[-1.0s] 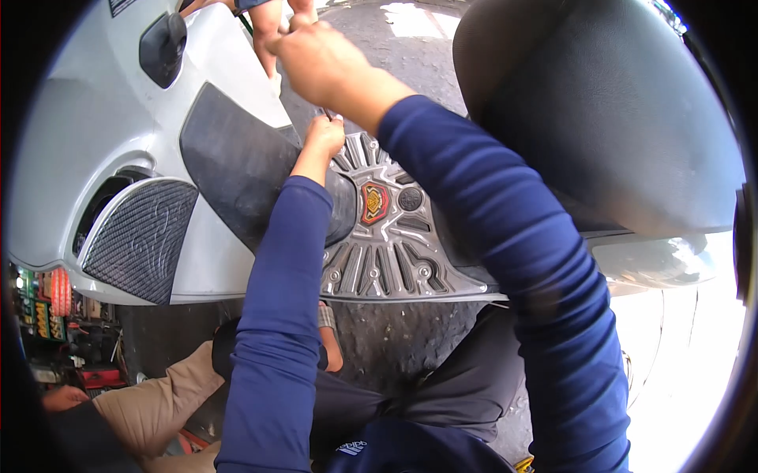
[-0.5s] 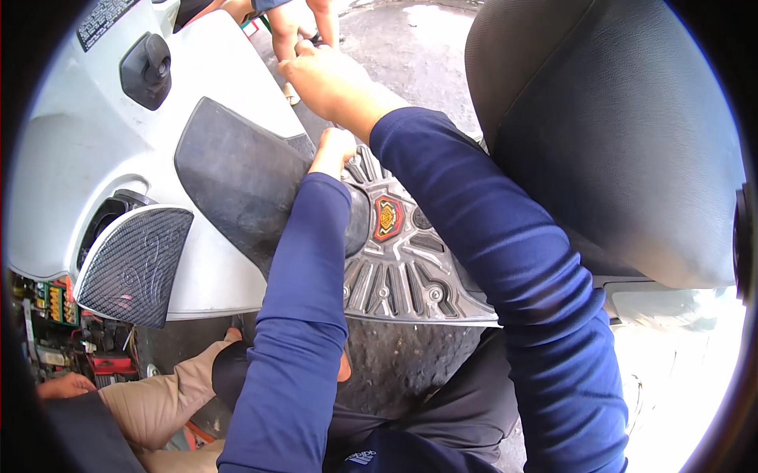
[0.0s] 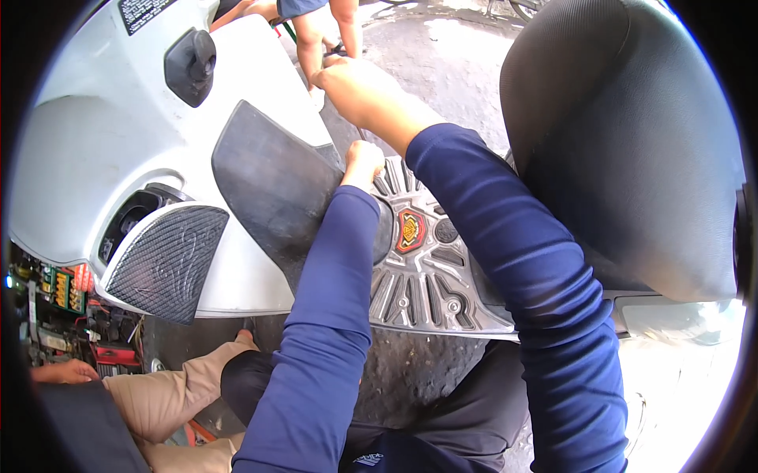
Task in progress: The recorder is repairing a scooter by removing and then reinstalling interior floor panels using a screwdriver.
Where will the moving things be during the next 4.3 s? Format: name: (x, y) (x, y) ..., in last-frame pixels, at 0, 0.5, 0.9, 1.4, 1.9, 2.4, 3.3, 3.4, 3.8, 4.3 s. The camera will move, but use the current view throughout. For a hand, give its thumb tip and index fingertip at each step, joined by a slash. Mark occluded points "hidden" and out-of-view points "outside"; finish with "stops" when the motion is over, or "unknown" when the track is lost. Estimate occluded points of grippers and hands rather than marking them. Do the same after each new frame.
black-handled screwdriver: (388, 122) (408, 119) (355, 116) (356, 111) (355, 109) (358, 112) (361, 97) (375, 132) (457, 383) (401, 383)
left hand: (371, 137)/(379, 131) (419, 125)/(417, 130) (371, 118)/(360, 114) (370, 110)/(363, 110) (374, 114)/(367, 114) (380, 113)/(374, 110) (384, 113)/(377, 111) (375, 118)/(364, 114) (397, 373)/(376, 363) (398, 389)/(392, 382)
right hand: (337, 91)/(322, 86) (388, 86)/(384, 81) (330, 106)/(345, 86) (337, 98)/(338, 84) (338, 93)/(346, 81) (353, 92)/(346, 84) (348, 89)/(350, 81) (331, 100)/(330, 94) (497, 401)/(513, 383) (508, 424)/(511, 402)

